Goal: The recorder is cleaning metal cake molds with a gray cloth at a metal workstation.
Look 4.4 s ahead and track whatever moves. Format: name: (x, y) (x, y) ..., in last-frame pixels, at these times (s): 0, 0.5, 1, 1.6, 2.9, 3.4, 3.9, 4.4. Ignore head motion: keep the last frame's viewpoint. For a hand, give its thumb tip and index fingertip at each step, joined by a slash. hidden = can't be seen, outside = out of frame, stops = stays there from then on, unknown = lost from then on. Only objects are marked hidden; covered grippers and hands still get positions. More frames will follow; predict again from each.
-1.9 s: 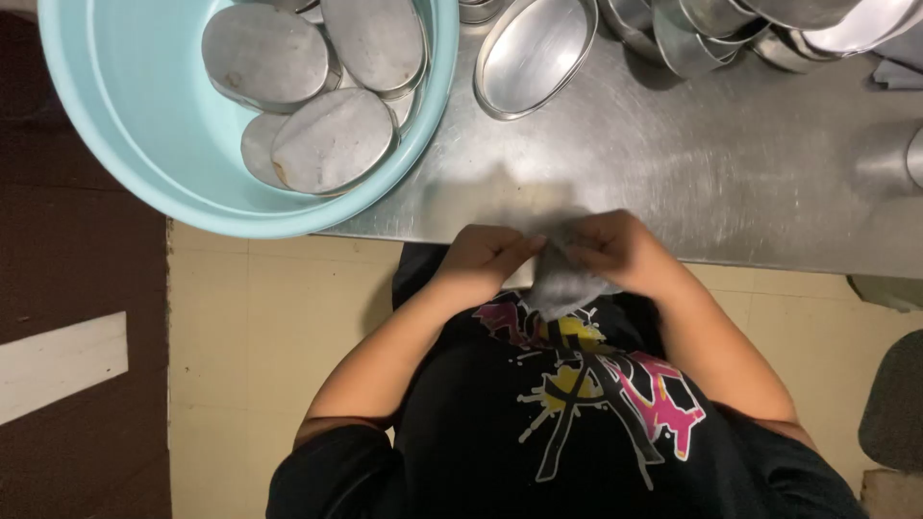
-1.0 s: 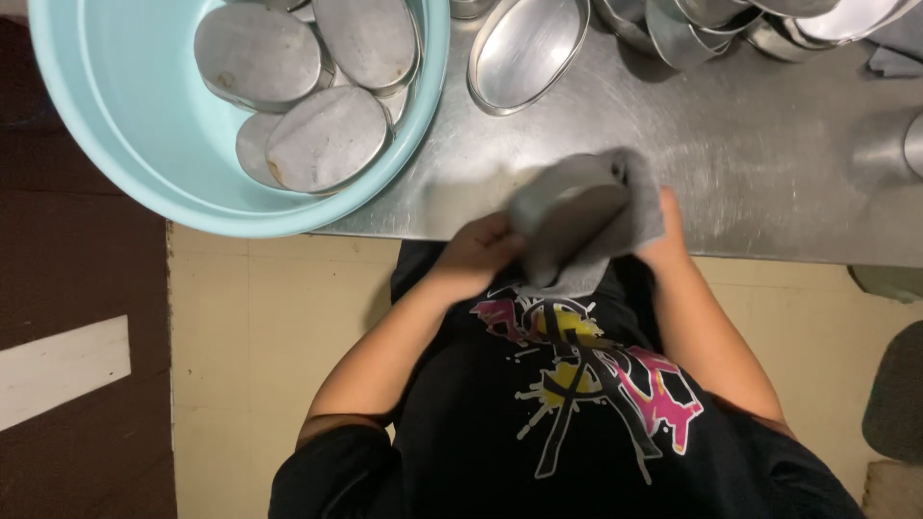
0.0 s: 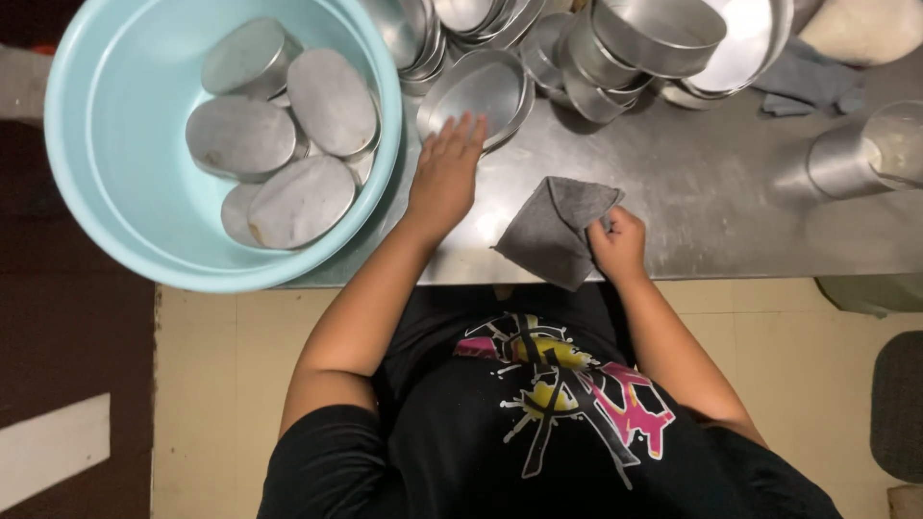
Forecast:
gray cloth: (560, 231) (554, 225) (559, 223) (563, 222) (554, 207) (522, 206) (515, 178) (519, 161)
oval metal cake mold: (333, 101) (333, 101) (326, 90) (277, 63) (496, 223) (511, 223) (499, 211) (503, 210)
left hand: (462, 166)/(480, 118) (336, 174)/(254, 54) (373, 160)/(367, 75) (307, 63)/(273, 35) (507, 276)/(513, 229) (498, 240)/(492, 200) (506, 260)/(479, 189) (512, 260)/(493, 192)
right hand: (592, 215)/(594, 216) (591, 209)/(594, 211) (597, 207)/(599, 209) (599, 203)/(599, 202) (572, 247)/(560, 233) (506, 283)/(490, 254) (477, 224)/(469, 199) (487, 180)/(499, 157)

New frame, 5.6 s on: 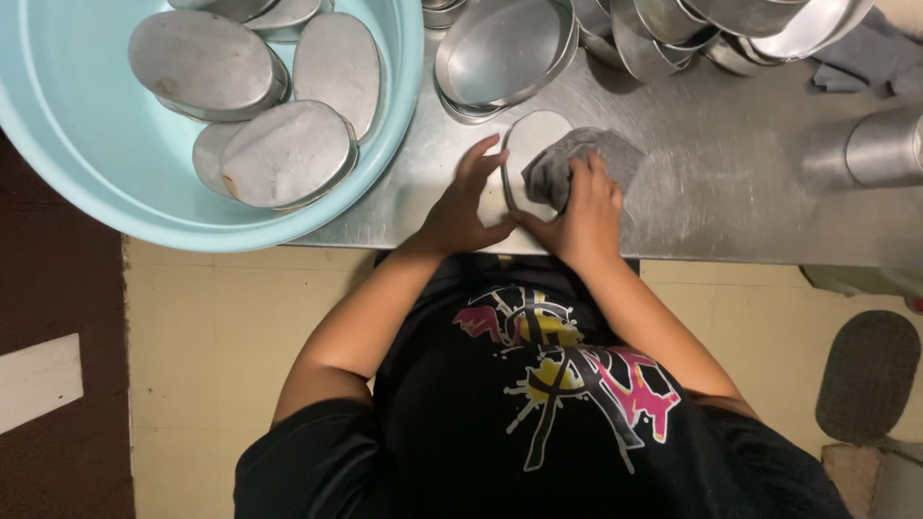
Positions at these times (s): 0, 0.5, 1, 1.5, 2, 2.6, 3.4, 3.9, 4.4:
gray cloth: (580, 163) (566, 192) (553, 175) (564, 208) (560, 198) (566, 175) (560, 162) (583, 201) (556, 189)
oval metal cake mold: (539, 166) (535, 214) (537, 212) (549, 212) (548, 209) (545, 204) (545, 202) (551, 201) (557, 207)
left hand: (515, 225)/(509, 154) (527, 251)/(527, 167) (523, 258)/(527, 166) (517, 217)/(537, 176) (508, 204)/(527, 167) (527, 243)/(513, 148) (533, 246)/(524, 155) (533, 247)/(525, 158) (510, 209)/(514, 153)
right hand: (519, 218)/(576, 159) (573, 275)/(548, 208) (507, 277)/(521, 212) (516, 305)/(525, 243) (509, 257)/(508, 219) (502, 205)/(511, 158) (544, 176)/(553, 144) (569, 221)/(578, 182) (505, 229)/(504, 193)

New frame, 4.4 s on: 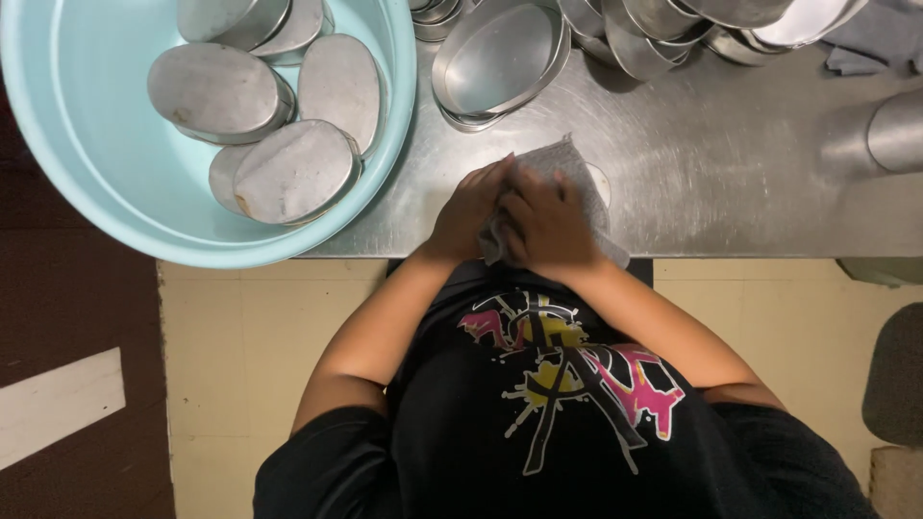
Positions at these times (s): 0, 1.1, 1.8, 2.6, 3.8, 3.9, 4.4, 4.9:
gray cloth: (551, 187) (564, 159) (544, 139) (528, 173) (524, 196) (517, 175) (554, 173) (570, 152)
oval metal cake mold: (555, 205) (550, 201) (545, 184) (532, 225) (516, 233) (520, 227) (534, 194) (539, 189)
left hand: (510, 210)/(508, 156) (531, 247)/(517, 159) (523, 218)/(498, 151) (524, 237)/(512, 165) (503, 201)/(503, 171) (501, 192)/(498, 160) (527, 252)/(506, 157) (532, 246)/(512, 155)
right hand: (504, 231)/(500, 196) (577, 159)/(592, 154) (542, 139)/(560, 135) (533, 177)/(537, 147) (504, 239)/(512, 171) (514, 202)/(517, 166) (512, 235)/(520, 172) (562, 141)/(572, 110)

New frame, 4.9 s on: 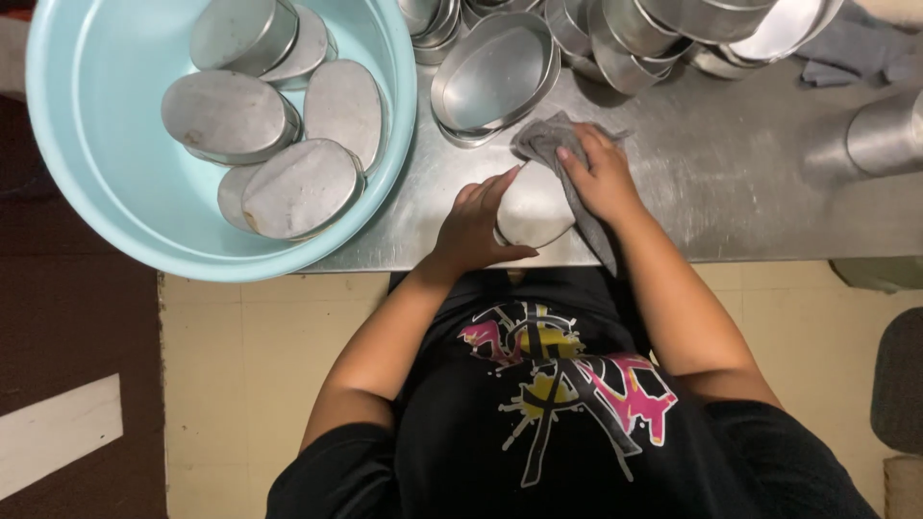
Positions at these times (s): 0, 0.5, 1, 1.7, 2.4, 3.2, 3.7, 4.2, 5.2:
gray cloth: (570, 166) (598, 198) (545, 223) (508, 262) (501, 254) (541, 259) (533, 228) (515, 277) (520, 258)
oval metal cake mold: (541, 202) (559, 201) (519, 210) (509, 208) (504, 212) (525, 207) (515, 198) (503, 236) (494, 225)
left hand: (535, 258)/(515, 170) (531, 245)/(520, 174) (522, 245)/(493, 173) (512, 230)/(476, 169) (510, 230)/(485, 180) (518, 263)/(504, 168) (496, 222)/(499, 165) (482, 222)/(492, 166) (474, 191)/(480, 159)
right hand: (562, 156)/(571, 126) (601, 189)/(621, 151) (565, 226)/(550, 206) (529, 252)/(519, 244) (523, 249)/(519, 238) (540, 250)/(517, 243) (487, 271)/(499, 218) (496, 301)/(492, 278) (481, 276)/(484, 263)

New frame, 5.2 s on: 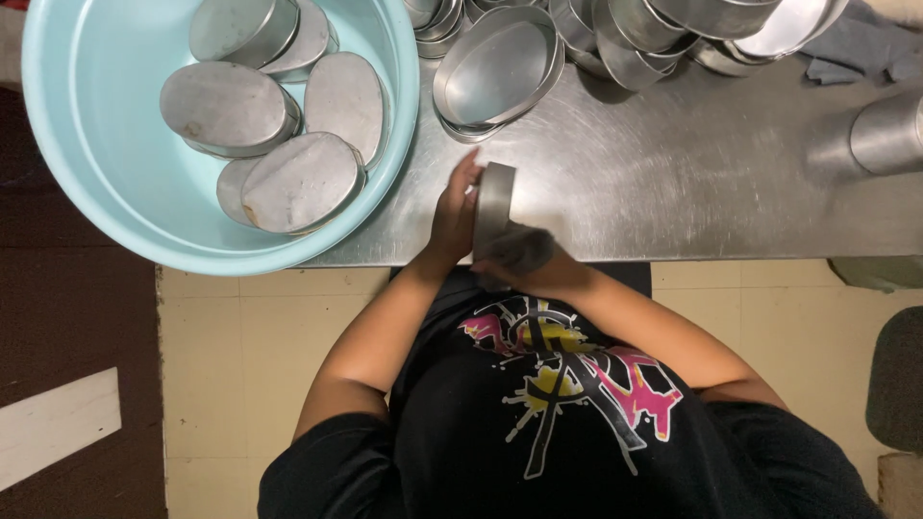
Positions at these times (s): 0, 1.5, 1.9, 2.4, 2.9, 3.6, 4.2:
gray cloth: (519, 252) (566, 202) (584, 210) (615, 173) (586, 184) (455, 186) (548, 194)
oval metal cake mold: (493, 219) (509, 216) (522, 211) (551, 210) (526, 232) (456, 237) (543, 223)
left hand: (473, 185)/(478, 153) (486, 207)/(478, 199) (484, 205)/(478, 189) (518, 222)/(518, 209) (497, 235)/(511, 220) (402, 196)/(432, 178) (558, 299)/(568, 265)
right hand: (480, 271)/(483, 257) (544, 205)/(549, 186) (577, 208)/(575, 199) (633, 177)/(646, 167) (581, 237)/(575, 216) (546, 289)/(550, 278) (574, 244)/(578, 173)

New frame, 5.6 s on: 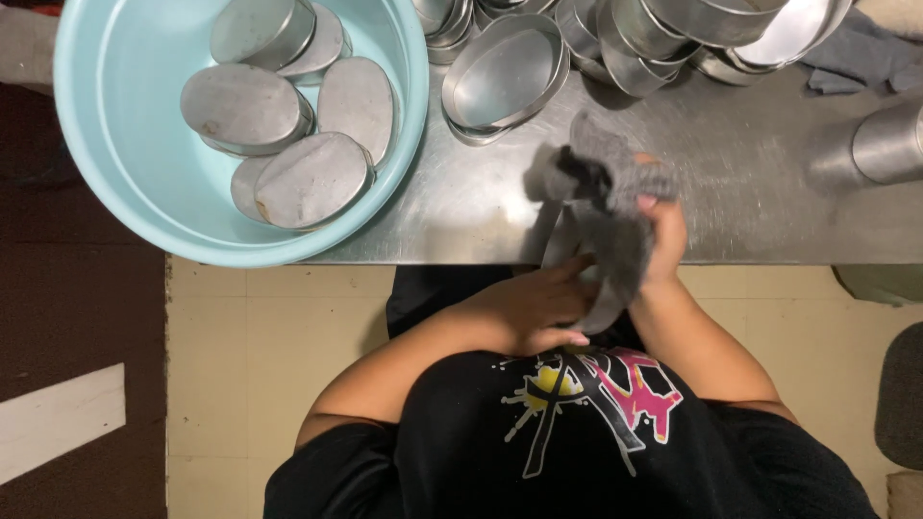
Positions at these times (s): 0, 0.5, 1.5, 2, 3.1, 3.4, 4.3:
gray cloth: (609, 195) (584, 225) (526, 239) (527, 234) (521, 258) (524, 276) (579, 253)
oval metal cake mold: (591, 259) (578, 258) (539, 240) (542, 240) (541, 263) (543, 280) (525, 267)
left hand: (582, 352)/(577, 325) (571, 341)/(582, 312) (530, 313)/(544, 298) (514, 306)/(519, 302) (562, 364)/(573, 309) (568, 327)/(563, 288) (431, 251)/(459, 243)
right hand: (653, 198)/(630, 161) (621, 257)/(602, 227) (530, 280)/(521, 268) (529, 296)/(533, 274) (552, 293)/(525, 255) (558, 267)/(529, 243) (599, 225)/(573, 215)

